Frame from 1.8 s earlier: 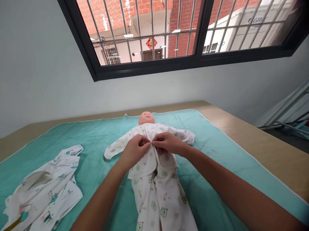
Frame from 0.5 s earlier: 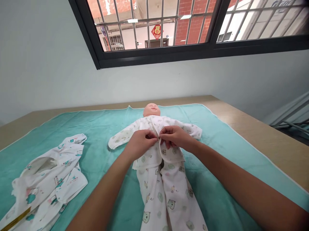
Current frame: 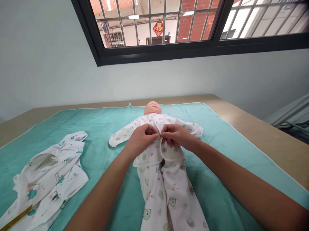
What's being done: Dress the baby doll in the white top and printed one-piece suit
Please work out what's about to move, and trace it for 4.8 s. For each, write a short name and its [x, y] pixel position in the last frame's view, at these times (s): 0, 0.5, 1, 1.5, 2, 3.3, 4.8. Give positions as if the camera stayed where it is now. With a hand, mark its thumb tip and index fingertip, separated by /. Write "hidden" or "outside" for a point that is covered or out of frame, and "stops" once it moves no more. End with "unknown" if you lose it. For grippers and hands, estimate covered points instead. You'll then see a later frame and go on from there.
left hand: [158, 136]/[157, 136] [158, 135]/[156, 134] [160, 135]/[157, 134] [161, 133]/[155, 131] [161, 134]/[155, 132] [155, 137]/[156, 129] [159, 119]/[158, 123]
right hand: [161, 134]/[163, 137] [161, 135]/[163, 137] [161, 134]/[164, 136] [162, 134]/[164, 135] [161, 136]/[161, 133] [159, 126]/[159, 125] [159, 123]/[160, 124]

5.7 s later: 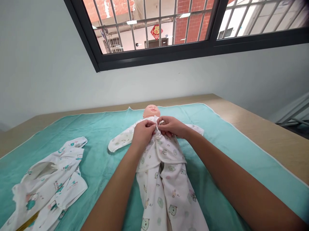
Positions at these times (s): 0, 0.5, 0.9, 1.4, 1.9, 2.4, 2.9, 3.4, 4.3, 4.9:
left hand: [157, 127]/[157, 127] [156, 127]/[156, 128] [155, 128]/[155, 127] [154, 127]/[153, 124] [154, 130]/[153, 124] [150, 130]/[149, 120] [149, 126]/[148, 119] [151, 118]/[149, 116] [151, 117]/[147, 115] [151, 117]/[146, 116]
right hand: [158, 129]/[157, 126] [156, 127]/[157, 127] [156, 126]/[158, 127] [156, 127]/[157, 126] [156, 126]/[157, 126] [157, 120]/[158, 126] [149, 119]/[156, 122] [153, 120]/[157, 121] [153, 116]/[156, 119] [153, 117]/[154, 119]

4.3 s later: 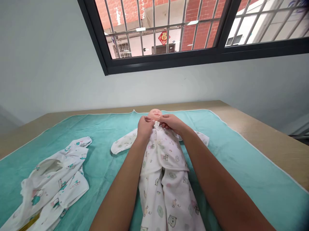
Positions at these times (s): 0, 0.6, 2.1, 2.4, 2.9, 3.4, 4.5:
right hand: [158, 121]/[160, 124] [158, 122]/[158, 124] [156, 125]/[157, 123] [154, 124]/[156, 121] [157, 124]/[157, 121] [157, 126]/[156, 125] [159, 122]/[152, 124]

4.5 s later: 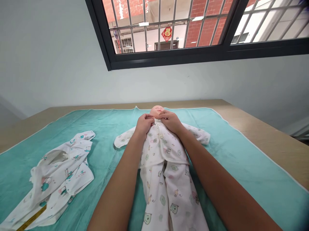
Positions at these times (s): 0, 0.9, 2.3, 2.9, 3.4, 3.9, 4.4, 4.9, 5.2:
left hand: [154, 121]/[153, 117] [136, 138]/[131, 127] [111, 134]/[107, 132] [128, 141]/[126, 134] [111, 142]/[115, 130] [117, 140]/[122, 130] [157, 164]/[156, 159] [162, 167]/[160, 162] [159, 162]/[159, 166]
right hand: [162, 118]/[155, 120] [191, 136]/[189, 130] [214, 128]/[216, 128] [200, 132]/[199, 127] [204, 135]/[195, 129] [194, 138]/[191, 131] [174, 160]/[182, 163] [169, 166]/[173, 164] [173, 163]/[173, 167]

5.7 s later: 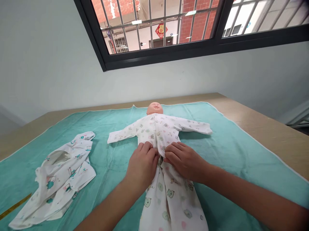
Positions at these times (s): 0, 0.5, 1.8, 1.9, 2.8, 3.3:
left hand: [155, 154]/[157, 158] [159, 157]/[160, 162] [154, 120]/[159, 117] [153, 121]/[158, 119] [140, 170]/[142, 160] [139, 163]/[137, 169]
right hand: [166, 159]/[168, 161] [166, 156]/[168, 159] [167, 170]/[170, 170] [166, 178]/[170, 179] [189, 169]/[187, 166] [190, 160]/[195, 167]

